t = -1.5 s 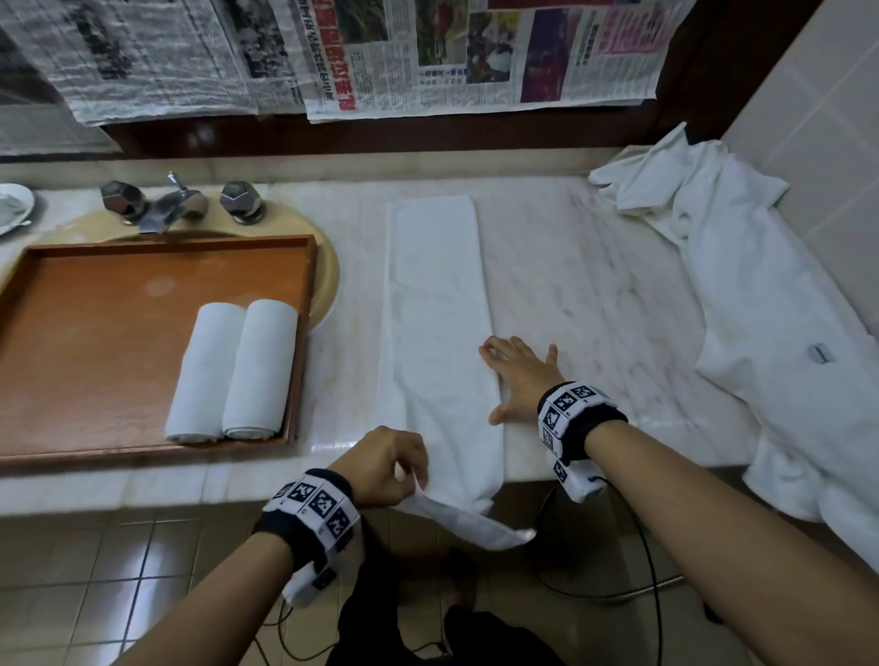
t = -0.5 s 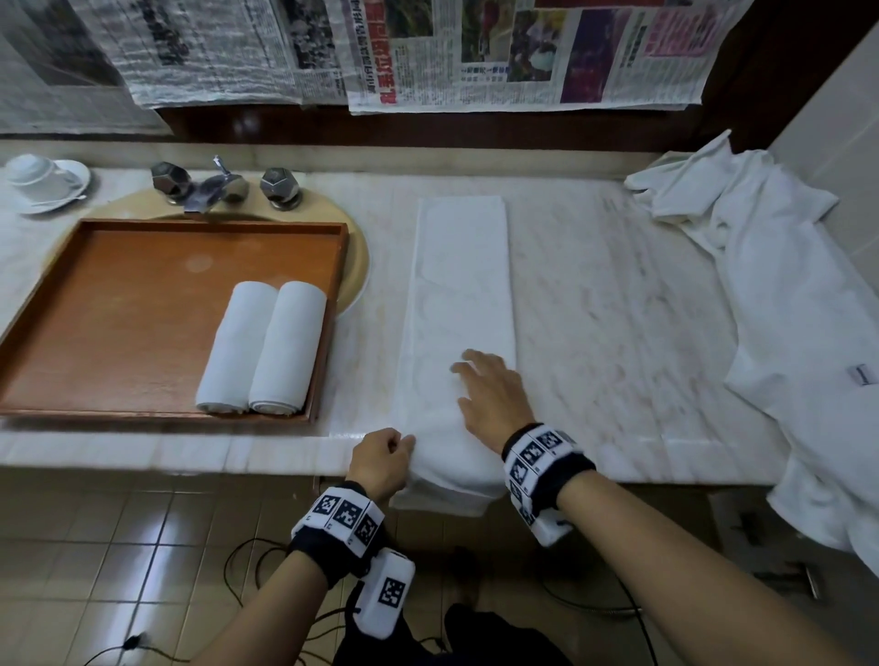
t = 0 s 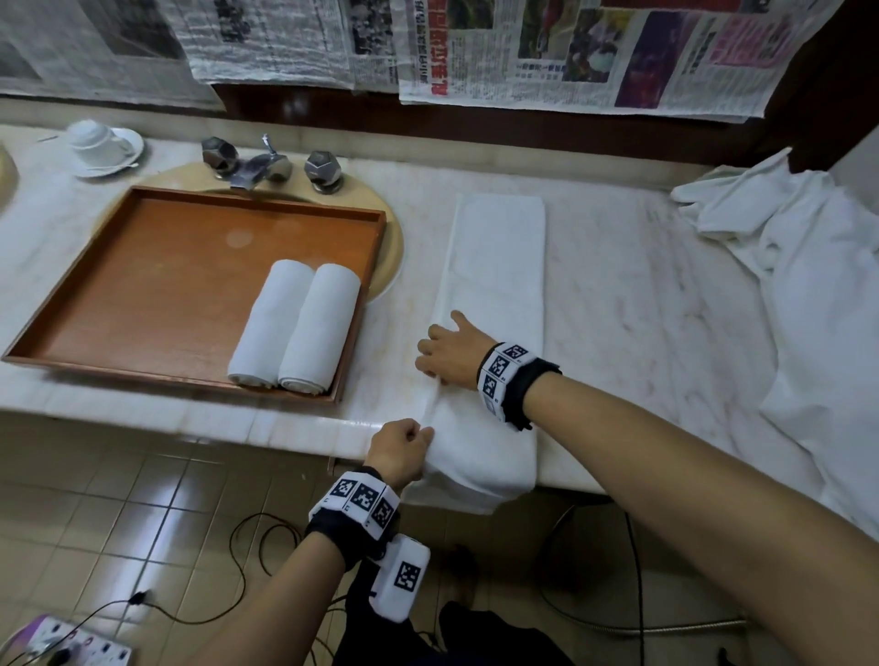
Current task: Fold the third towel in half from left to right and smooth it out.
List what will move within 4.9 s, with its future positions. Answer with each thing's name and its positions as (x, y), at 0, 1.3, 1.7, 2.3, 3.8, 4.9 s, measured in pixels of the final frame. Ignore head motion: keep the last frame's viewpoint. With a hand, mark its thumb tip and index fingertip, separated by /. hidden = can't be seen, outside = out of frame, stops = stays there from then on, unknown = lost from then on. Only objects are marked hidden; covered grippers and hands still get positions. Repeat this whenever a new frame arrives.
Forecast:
white folded hand towel: (492, 343) (485, 341) (486, 339) (480, 338) (487, 322) (494, 329)
left hand: (431, 427)/(421, 450) (417, 436)/(409, 447) (426, 412)/(415, 426) (431, 351)/(411, 332) (474, 304)/(469, 270) (452, 314)/(443, 285)
right hand: (441, 362)/(433, 364) (446, 347)/(438, 359) (442, 346)/(428, 350) (482, 315)/(477, 290) (514, 306)/(528, 278) (535, 326)/(554, 300)

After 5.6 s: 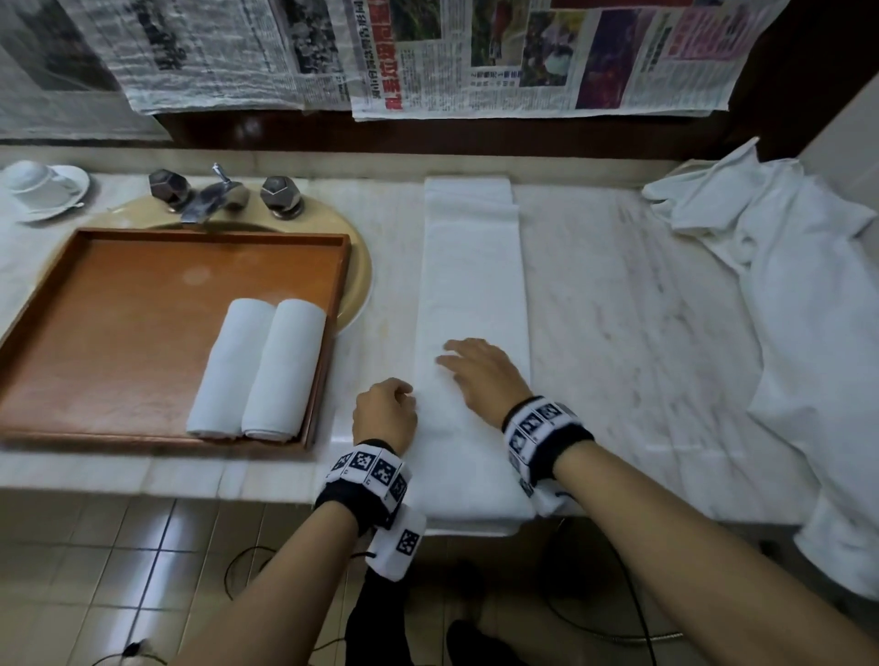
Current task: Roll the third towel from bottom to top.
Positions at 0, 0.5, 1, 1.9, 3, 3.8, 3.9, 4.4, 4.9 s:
white folded hand towel: (472, 350) (473, 348) (473, 350) (467, 345) (469, 344) (471, 319) (469, 325) stops
left hand: (403, 395)/(405, 384) (425, 414)/(414, 407) (418, 415)/(414, 422) (421, 444)/(404, 455) (435, 353)/(420, 317) (461, 319)/(459, 284) (428, 352)/(420, 319) (414, 384)/(404, 349) (447, 462)/(442, 412)
right hand: (465, 378)/(443, 356) (422, 364)/(421, 376) (430, 351)/(422, 355) (446, 400)/(464, 346) (492, 375)/(509, 336) (480, 332)/(487, 298) (507, 366)/(517, 331) (517, 399)/(539, 363) (489, 449)/(497, 400)

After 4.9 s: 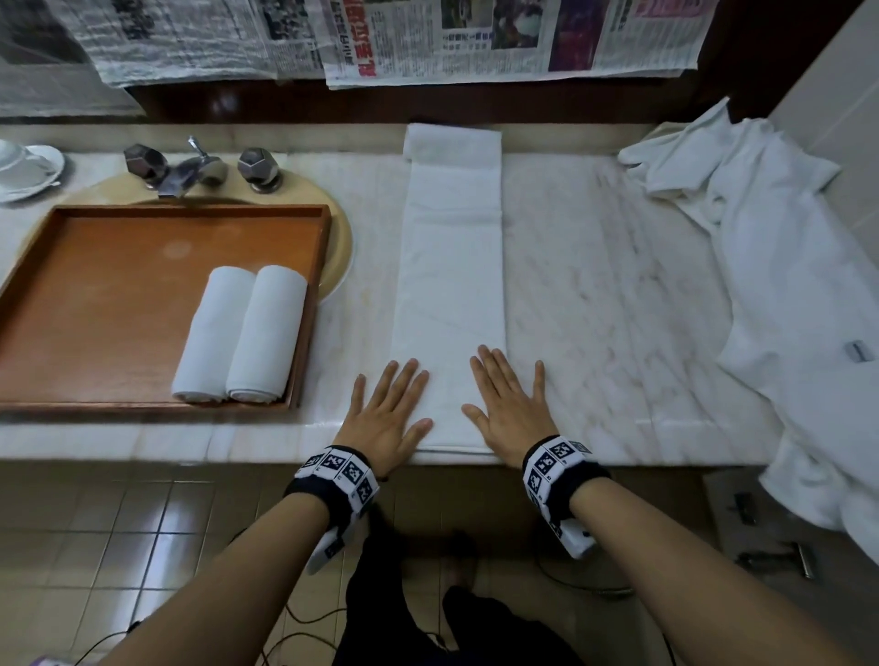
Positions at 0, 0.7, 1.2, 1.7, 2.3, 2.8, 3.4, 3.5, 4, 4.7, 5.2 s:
left hand: (428, 417)/(423, 372) (438, 398)/(435, 363) (417, 427)/(417, 422) (409, 414)/(408, 413) (427, 421)/(420, 412) (415, 419)/(413, 408) (409, 399)/(414, 398) (407, 399)/(417, 399) (417, 426)/(413, 420) (413, 394)/(420, 394) (409, 435)/(411, 422)
right hand: (468, 404)/(477, 359) (483, 429)/(486, 384) (508, 418)/(499, 413) (512, 406)/(508, 410) (495, 437)/(500, 435) (500, 410)/(495, 406) (503, 409)/(498, 412) (502, 426)/(496, 426) (499, 427)/(491, 414) (491, 398)/(488, 401) (499, 413)/(483, 402)

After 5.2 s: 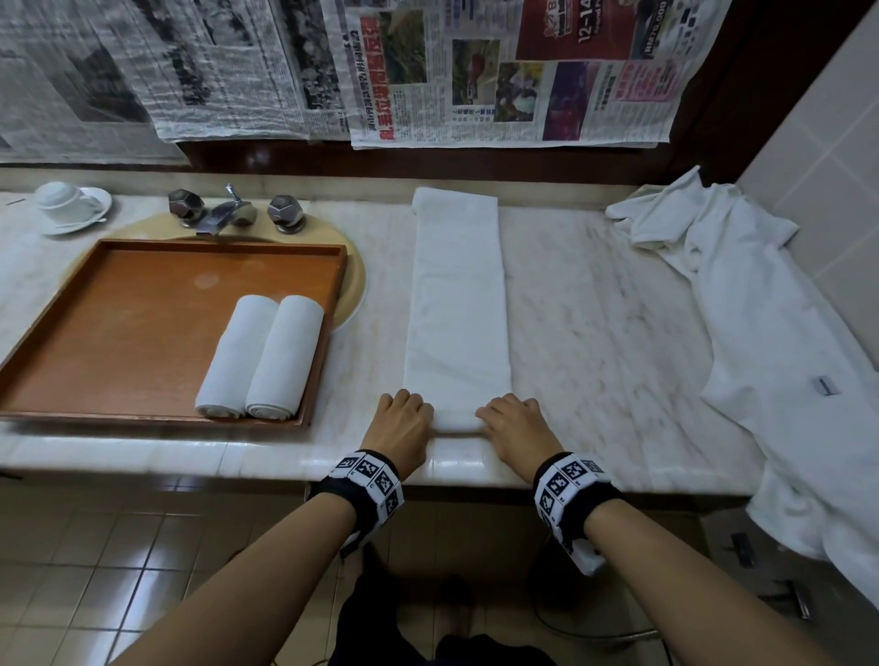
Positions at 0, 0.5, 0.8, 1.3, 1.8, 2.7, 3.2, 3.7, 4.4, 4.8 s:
white folded hand towel: (457, 319) (456, 325) (456, 326) (457, 328) (455, 327) (456, 325) (456, 320) (456, 323) (455, 332) (454, 338)
left hand: (411, 456)/(414, 443) (431, 415)/(433, 412) (439, 428)/(435, 424) (432, 425)/(438, 419) (443, 417)/(445, 419) (435, 438)/(450, 413) (433, 415)/(453, 391) (440, 407)/(452, 399) (431, 415)/(444, 407) (437, 436)/(453, 407)
right hand: (497, 437)/(482, 426) (487, 418)/(489, 420) (474, 455)/(476, 439) (492, 435)/(473, 417) (470, 450)/(470, 437) (476, 418)/(457, 398) (474, 427)/(461, 396) (479, 449)/(465, 400) (469, 433)/(461, 405) (470, 409)/(457, 393)

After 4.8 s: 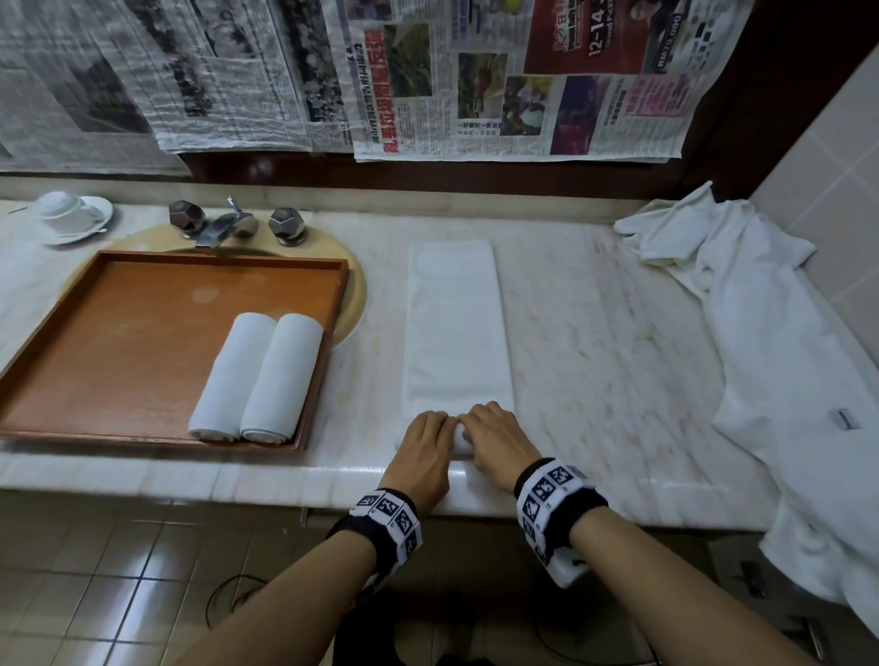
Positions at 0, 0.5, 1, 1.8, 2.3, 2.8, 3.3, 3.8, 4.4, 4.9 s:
white folded hand towel: (456, 360) (456, 356) (457, 370) (461, 373) (462, 378) (465, 380) (463, 381) (470, 396) (467, 411) (471, 411)
left hand: (437, 462)/(454, 432) (437, 435)/(454, 410) (437, 434)/(454, 414) (442, 461)/(457, 421) (443, 439)/(455, 423) (443, 439)/(460, 412) (446, 435)/(460, 409) (446, 453)/(462, 423) (459, 447)/(466, 421) (455, 424)/(465, 403)
right hand: (472, 434)/(459, 417) (482, 445)/(464, 414) (485, 441)/(466, 420) (488, 426)/(470, 416) (484, 439)/(469, 416) (488, 439)/(477, 413) (483, 439)/(476, 408) (476, 433)/(470, 414) (476, 424)/(470, 405) (487, 423)/(476, 411)

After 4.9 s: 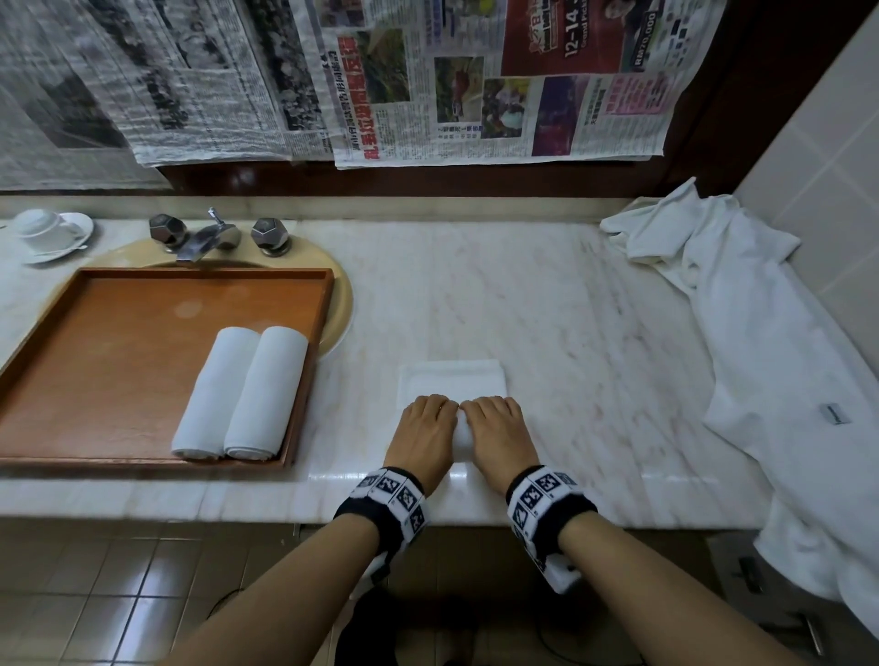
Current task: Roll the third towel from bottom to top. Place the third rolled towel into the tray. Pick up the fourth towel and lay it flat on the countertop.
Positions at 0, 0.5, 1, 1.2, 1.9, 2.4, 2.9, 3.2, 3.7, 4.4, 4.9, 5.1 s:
white folded hand towel: (460, 419) (463, 406) (460, 395) (458, 389) (405, 370) (111, 342) (129, 389) (128, 390) (132, 391) (172, 379) hidden hidden
crumpled white towel with label: (793, 382) (793, 382) (793, 382) (793, 382) (793, 382) (793, 382) (793, 382) (793, 382) (793, 382) (793, 382) (796, 409) (815, 419)
left hand: (444, 433)/(454, 410) (443, 441)/(447, 404) (448, 436)/(445, 384) (457, 424)/(444, 371) (414, 414)/(402, 356) (200, 344)/(173, 345) (186, 367)/(176, 392) (183, 366)/(177, 402) (178, 360)/(177, 391) (516, 288)/(517, 290) (842, 422)/(864, 414) (878, 436)/outside
right hand: (476, 430)/(465, 419) (488, 471)/(476, 417) (474, 457)/(468, 397) (462, 426)/(464, 375) (406, 412)/(426, 362) (253, 370)/(297, 338) (251, 388)/(306, 368) (251, 387)/(306, 367) (250, 384)/(306, 367) (539, 313)/(561, 304) (874, 499)/outside outside

